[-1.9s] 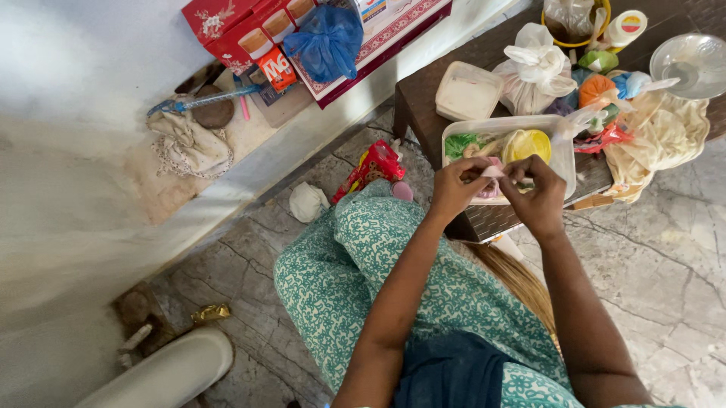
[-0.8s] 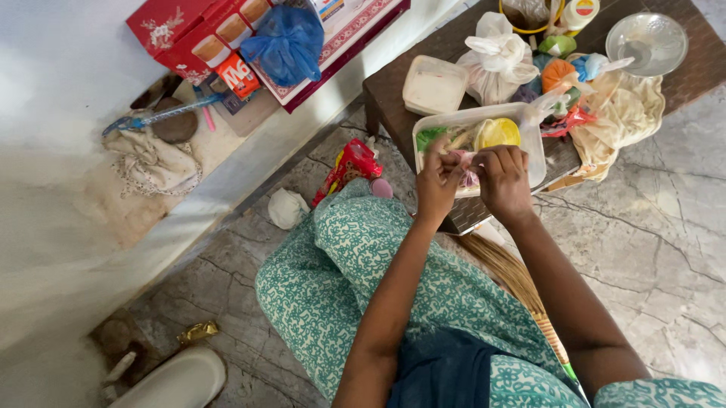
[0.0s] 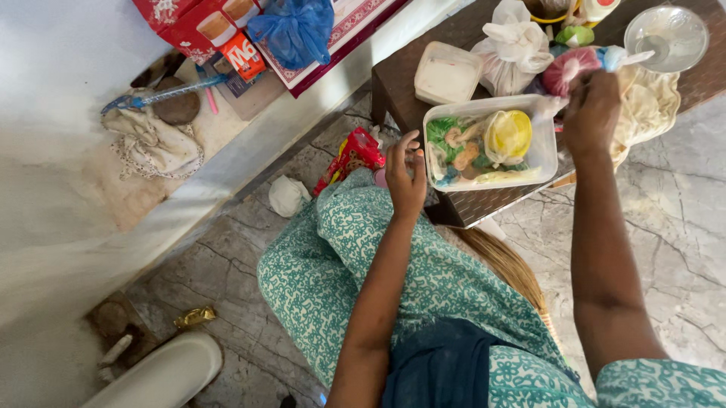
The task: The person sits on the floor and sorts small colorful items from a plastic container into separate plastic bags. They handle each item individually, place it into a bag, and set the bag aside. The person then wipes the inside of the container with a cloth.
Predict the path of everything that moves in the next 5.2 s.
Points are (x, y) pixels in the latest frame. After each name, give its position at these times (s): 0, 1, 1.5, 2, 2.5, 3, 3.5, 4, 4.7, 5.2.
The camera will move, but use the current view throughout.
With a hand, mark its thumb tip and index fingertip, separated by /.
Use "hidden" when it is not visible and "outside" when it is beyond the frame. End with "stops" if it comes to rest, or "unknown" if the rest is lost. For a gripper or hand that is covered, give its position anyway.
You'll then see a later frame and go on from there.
bag of yellow powder: (508, 135) (510, 146) (484, 138) (502, 136) (488, 159) (476, 178) (507, 121) (558, 152) (468, 166) (469, 163)
left hand: (420, 152)/(416, 134) (498, 183)/(489, 123) (486, 154)/(468, 128) (466, 155)/(476, 144) (492, 150)/(497, 140) (492, 163)/(490, 144) (512, 157)/(520, 143) (509, 190)/(529, 178) (469, 148)/(466, 133) (466, 160)/(462, 147)
right hand: (580, 84)/(580, 85) (536, 125)/(538, 121) (514, 120)/(524, 117) (552, 116)/(561, 117) (501, 155)/(498, 133) (497, 162)/(490, 151) (516, 172)/(511, 154) (466, 161)/(471, 138) (478, 148)/(492, 139) (472, 166)/(483, 158)

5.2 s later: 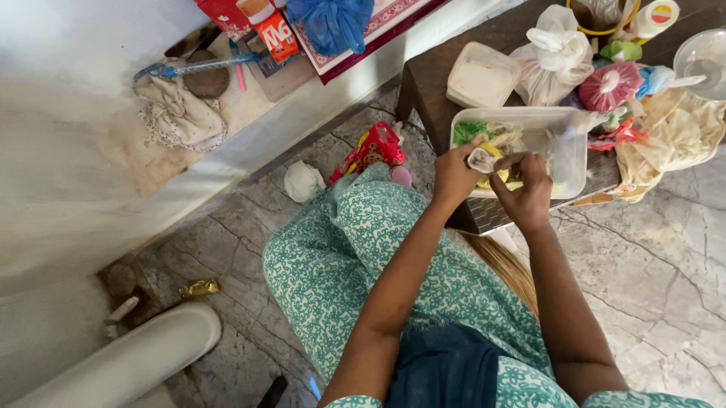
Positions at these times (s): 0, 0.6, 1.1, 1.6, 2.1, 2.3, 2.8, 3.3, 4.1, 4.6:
bag of yellow powder: (491, 170) (494, 175) (493, 178) (513, 161) (619, 70) (572, 81) (573, 89) stops
small clear bag of green powder: hidden hidden hidden hidden hidden hidden (477, 154) (481, 162) (499, 143) (505, 152)
left hand: (487, 167)/(485, 153) (489, 168)/(491, 162) (494, 165)/(489, 143) (516, 181)/(521, 164) (440, 151)/(437, 139) (443, 156)/(442, 146) (444, 156)/(444, 150) (455, 159)/(449, 145) (508, 171)/(513, 122) (500, 160)/(495, 139)
right hand: (494, 173)/(507, 166) (507, 161)/(508, 155) (505, 170)/(509, 168) (542, 165)/(549, 165) (661, 73)/(664, 67) (591, 90)/(600, 86) (464, 167)/(463, 145) (512, 145)/(515, 142) (526, 149)/(526, 138) (534, 158)/(541, 145)

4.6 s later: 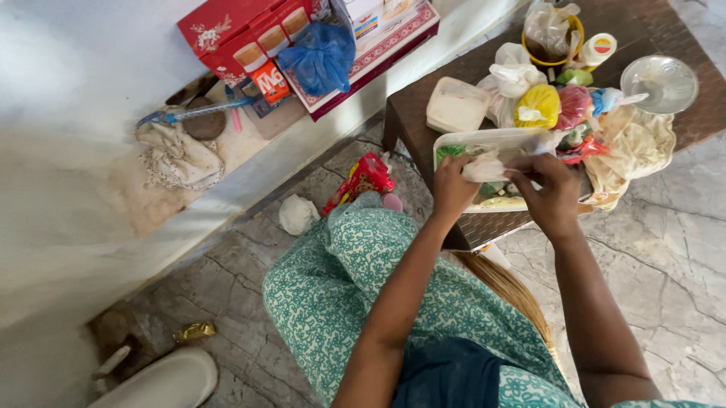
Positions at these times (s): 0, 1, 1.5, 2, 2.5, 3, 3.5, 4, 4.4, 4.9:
small clear bag of green powder: (485, 170) (473, 185) (468, 184) (485, 184) (486, 180) (490, 175) (493, 178) (493, 191) (515, 203) (604, 109)
left hand: (482, 177)/(476, 159) (459, 193)/(472, 181) (461, 184)/(464, 167) (476, 191)/(473, 175) (481, 179)/(470, 176) (496, 181)/(485, 176) (498, 185)/(498, 186) (491, 183)/(488, 164) (512, 201)/(512, 188) (434, 170)/(426, 157)
right hand: (511, 173)/(516, 161) (488, 182)/(487, 176) (473, 197)/(488, 172) (488, 178)/(512, 154) (484, 188)/(490, 179) (498, 191)/(501, 184) (503, 181)/(504, 181) (499, 183)/(504, 182) (527, 177)/(529, 177) (635, 105)/(650, 93)

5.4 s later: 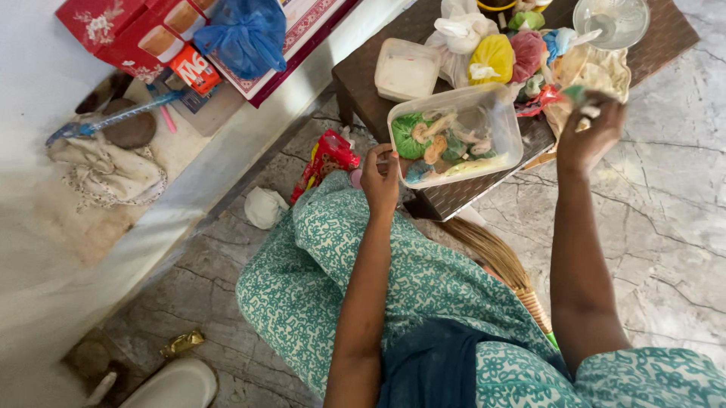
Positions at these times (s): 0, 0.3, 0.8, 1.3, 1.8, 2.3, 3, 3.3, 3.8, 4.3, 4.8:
small clear bag of green powder: (575, 97) (549, 113) (546, 119) stops
large bag of bright green powder: (410, 135) (410, 135) (413, 135) (446, 142) (426, 146) (433, 148) (578, 69) (577, 77) (583, 87) stops
small orange-stained bag: hidden hidden hidden hidden hidden (455, 157) (455, 157) (455, 157) (446, 153) (516, 141) (546, 177)
right hand: (579, 110)/(581, 95) (563, 113)/(569, 97) (436, 138)/(440, 131) (459, 138)/(463, 133) (451, 148)/(445, 138) (463, 151)/(456, 137) (602, 75)/(609, 68) (577, 93)/(598, 69) (462, 148)/(466, 145) (537, 135)/(543, 133) (575, 182)/(581, 178)

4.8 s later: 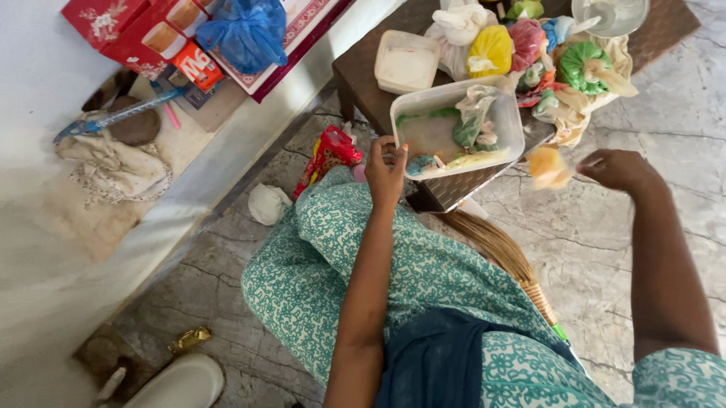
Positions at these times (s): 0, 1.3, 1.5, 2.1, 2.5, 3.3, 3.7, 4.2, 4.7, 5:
small orange-stained bag: (548, 167) (478, 206) stops
small clear bag of dark green powder: (472, 117) (451, 123) (440, 140) (432, 130) (446, 121) (434, 163) (425, 156) (424, 156) (426, 155) (459, 157)
left hand: (404, 146)/(394, 141) (425, 156)/(414, 137) (454, 165)/(429, 123) (448, 150)/(441, 134) (442, 129)/(444, 106) (432, 160)/(428, 145) (427, 162)/(423, 145) (428, 160)/(430, 158) (426, 160)/(422, 144) (439, 163)/(439, 148)
right hand: (578, 171)/(584, 167) (464, 131)/(479, 132) (460, 132)/(458, 122) (459, 133)/(458, 119) (469, 153)/(465, 155) (444, 152)/(447, 148) (436, 160)/(444, 153) (438, 153)/(439, 150) (432, 160)/(434, 149) (473, 134)/(479, 127)

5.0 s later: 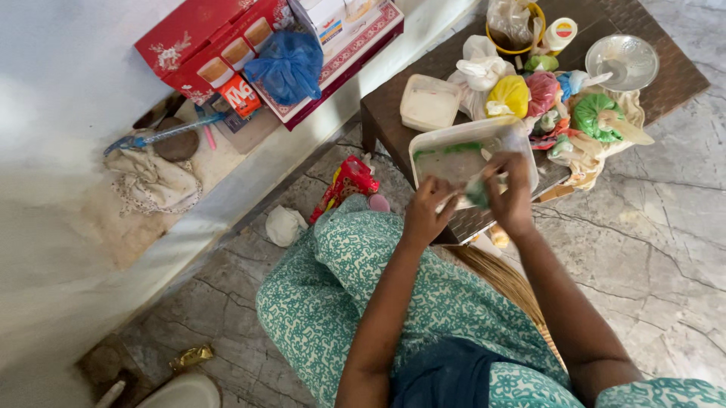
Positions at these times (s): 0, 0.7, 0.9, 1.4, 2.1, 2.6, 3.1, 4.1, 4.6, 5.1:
small clear bag of dark green powder: (478, 190) (579, 92) stops
small bag of blue powder: (440, 198) (440, 198) (433, 198) (446, 189) (458, 167) (471, 146) (467, 191) (577, 125) stops
tiny knotted bag of green powder: (497, 171) (497, 171) (497, 171) hidden hidden hidden hidden (487, 160) (501, 161) (473, 168)
left hand: (458, 195)/(458, 181) (408, 178)/(400, 168) (408, 180)/(402, 172) (408, 184)/(406, 176) (412, 185)/(409, 179) (413, 183)/(410, 178) (413, 180)/(411, 177) (417, 181)/(408, 176) stops
right hand: (492, 170)/(497, 163) (515, 145)/(512, 135) (445, 201)/(435, 194) (453, 182)/(452, 175) (471, 168)/(466, 164) (475, 160)/(476, 151) (484, 175)/(481, 164) (490, 171)/(493, 163) (500, 165)/(502, 148) (489, 165)/(488, 161)

